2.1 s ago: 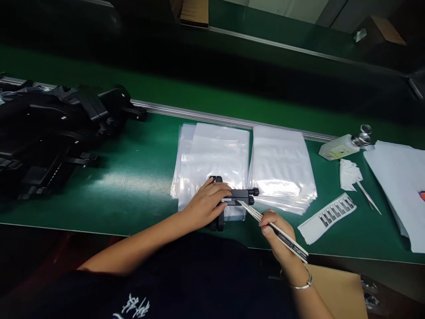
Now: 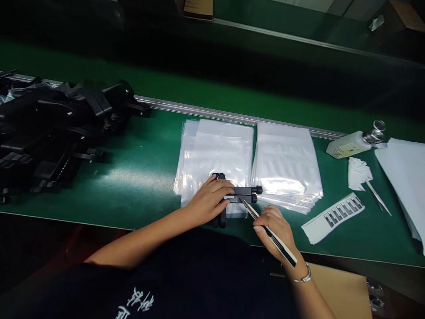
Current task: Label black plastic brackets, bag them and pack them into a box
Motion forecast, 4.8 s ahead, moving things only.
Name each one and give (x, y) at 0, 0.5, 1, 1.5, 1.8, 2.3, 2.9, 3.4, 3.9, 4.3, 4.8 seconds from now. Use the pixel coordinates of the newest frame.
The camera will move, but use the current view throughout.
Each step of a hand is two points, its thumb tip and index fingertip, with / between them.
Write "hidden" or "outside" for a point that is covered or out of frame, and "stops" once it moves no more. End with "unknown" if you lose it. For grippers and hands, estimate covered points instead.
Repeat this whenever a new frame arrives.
utility knife: (270, 233) (270, 231) (269, 231) (355, 202) (361, 201) stops
small barcode label: (230, 197) (230, 197) hidden hidden hidden (228, 199) (232, 201) (232, 201) (232, 201) (231, 201) (233, 206)
left hand: (227, 199)/(234, 194) (228, 199)/(234, 195) (226, 199)/(239, 197) (232, 199)/(234, 205) (230, 197)/(232, 204) (222, 201)/(229, 195) (222, 206)/(229, 202) (222, 203)/(233, 201) (223, 200)/(237, 203) (226, 215)/(233, 206) (200, 198)/(210, 183)
right hand: (256, 224)/(255, 229) (257, 223)/(255, 228) (258, 224)/(256, 228) (344, 199)/(347, 193) (296, 205)/(295, 195) (236, 200)/(235, 205) (238, 200)/(241, 209) (249, 196)/(251, 209) (248, 195)/(250, 208) (249, 195)/(248, 208) (247, 210)/(245, 191)

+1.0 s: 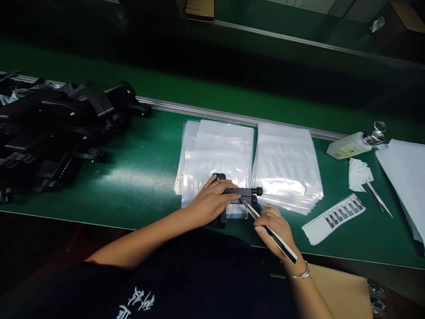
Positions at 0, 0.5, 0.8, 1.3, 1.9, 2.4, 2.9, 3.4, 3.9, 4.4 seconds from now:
black plastic bracket: (232, 196) (236, 201) (236, 198) (227, 196) (227, 196) (229, 197) (230, 197) (229, 199) (231, 204) (251, 207)
utility knife: (270, 231) (356, 203) (362, 203) stops
small barcode label: hidden hidden hidden (228, 199) (233, 202) (232, 202) (232, 202) (232, 202) (234, 206) (256, 214)
left hand: (226, 200)/(240, 198) (232, 199)/(235, 206) (231, 197)/(233, 204) (223, 201)/(229, 195) (222, 206)/(230, 202) (222, 203)/(233, 202) (224, 201)/(237, 203) (226, 215)/(233, 206) (200, 198)/(210, 184) (215, 227)/(220, 215)
right hand: (258, 224)/(256, 228) (345, 200)/(347, 194) (296, 205)/(295, 195) (237, 200)/(235, 205) (239, 200)/(242, 209) (249, 196)/(251, 210) (249, 195)/(250, 209) (249, 195)/(248, 208) (248, 210)/(245, 192) (268, 222)/(276, 203)

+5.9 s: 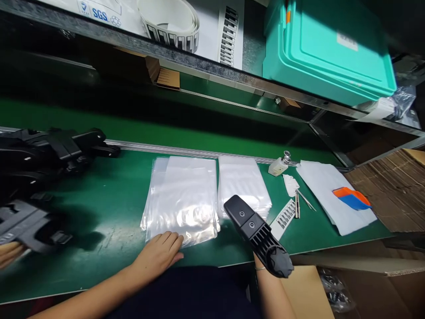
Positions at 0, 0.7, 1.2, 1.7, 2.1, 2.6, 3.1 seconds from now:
black plastic bracket: hidden hidden (246, 243) (209, 226) (203, 239) (203, 234) (195, 202)
clear plastic bag: (184, 199) (184, 199) (186, 197) (180, 194) (183, 195) (187, 193) (190, 188)
small barcode label: hidden hidden hidden (211, 226) (206, 240) (206, 233) hidden
left hand: (179, 246)/(181, 241) (163, 240)/(178, 234) (177, 221)/(178, 227) (186, 224)/(186, 230) (192, 216)/(191, 223) (185, 223)/(186, 229) (210, 220)/(210, 223)

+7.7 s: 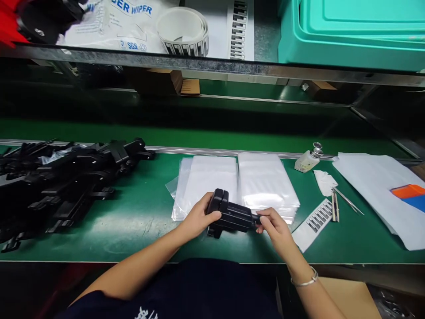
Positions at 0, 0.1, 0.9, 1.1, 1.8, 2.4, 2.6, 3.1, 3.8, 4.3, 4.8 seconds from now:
black plastic bracket: (230, 215) (231, 216) (230, 223) (226, 217) (221, 201) (224, 200) (222, 201) (218, 201) (216, 191) (241, 208) (235, 211)
left hand: (222, 211)/(221, 198) (223, 205)/(225, 198) (221, 215)/(225, 199) (215, 222)/(215, 197) (206, 189)/(214, 187) (209, 191)/(216, 187) (209, 192)/(215, 186) (205, 187)/(213, 187) (200, 177)/(209, 183) (232, 215)/(233, 178) (228, 209)/(234, 184)
right hand: (260, 218)/(256, 216) (263, 226)/(258, 218) (265, 235)/(259, 223) (261, 219)/(256, 212) (248, 204)/(245, 200) (256, 198)/(250, 197) (254, 198)/(248, 199) (249, 199)/(246, 197) (221, 241)/(215, 225) (255, 201)/(241, 199) (252, 209)/(243, 204)

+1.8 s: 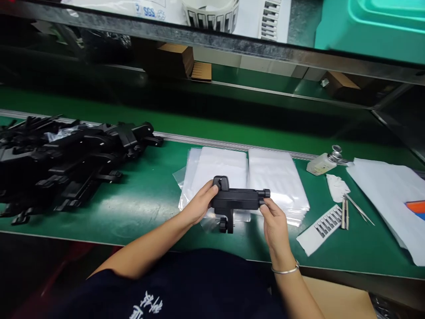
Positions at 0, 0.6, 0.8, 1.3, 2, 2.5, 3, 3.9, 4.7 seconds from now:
black plastic bracket: (234, 200) (238, 200) (235, 200) (231, 199) (227, 188) (256, 210) (250, 213) (226, 206) (209, 202)
left hand: (220, 186)/(225, 184) (223, 188)/(228, 184) (223, 189)/(227, 183) (218, 184)/(224, 183) (211, 172)/(219, 179) (245, 216)/(247, 177) (243, 210)/(249, 184) (212, 184)/(227, 193) (211, 177)/(220, 179)
right hand: (260, 205)/(256, 200) (268, 199)/(260, 198) (266, 199)/(259, 199) (261, 200)/(256, 196) (232, 241)/(226, 225) (268, 203)/(252, 199) (264, 210)/(254, 204) (242, 213)/(245, 202) (340, 237)/(342, 235)

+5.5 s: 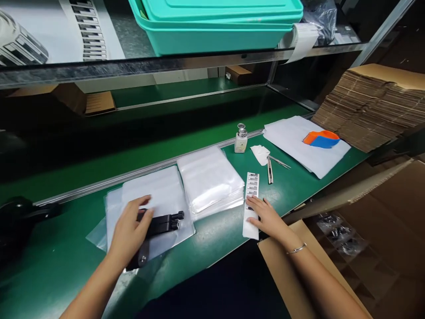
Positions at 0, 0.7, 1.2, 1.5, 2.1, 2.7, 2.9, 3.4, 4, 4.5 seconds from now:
black plastic bracket: (151, 229) (152, 229) (152, 229) (146, 226) (151, 233) (145, 237) (145, 237) (148, 236) (142, 240) (175, 215)
white label backing strip: (252, 205) (256, 213) (257, 212) (260, 200) stops
small barcode label: hidden (256, 212) (271, 222) (231, 226) (162, 233) (162, 233) (161, 234) (162, 234) (158, 238) (188, 210)
left hand: (158, 209)/(157, 200) (259, 219)/(257, 207) (259, 229)/(257, 204) (170, 209)/(179, 199) (152, 228)/(161, 213) (151, 227)/(160, 213) (151, 228)/(158, 212) (152, 250)/(164, 238) (116, 228)/(128, 215) (188, 245)/(189, 227)
right hand: (249, 215)/(245, 201) (267, 228)/(268, 223) (271, 225)/(267, 218) (258, 213)/(260, 199) (167, 223)/(173, 228) (167, 224)/(171, 229) (167, 224)/(171, 230) (175, 224)/(173, 216) (176, 233)/(160, 219) (200, 208)/(207, 190)

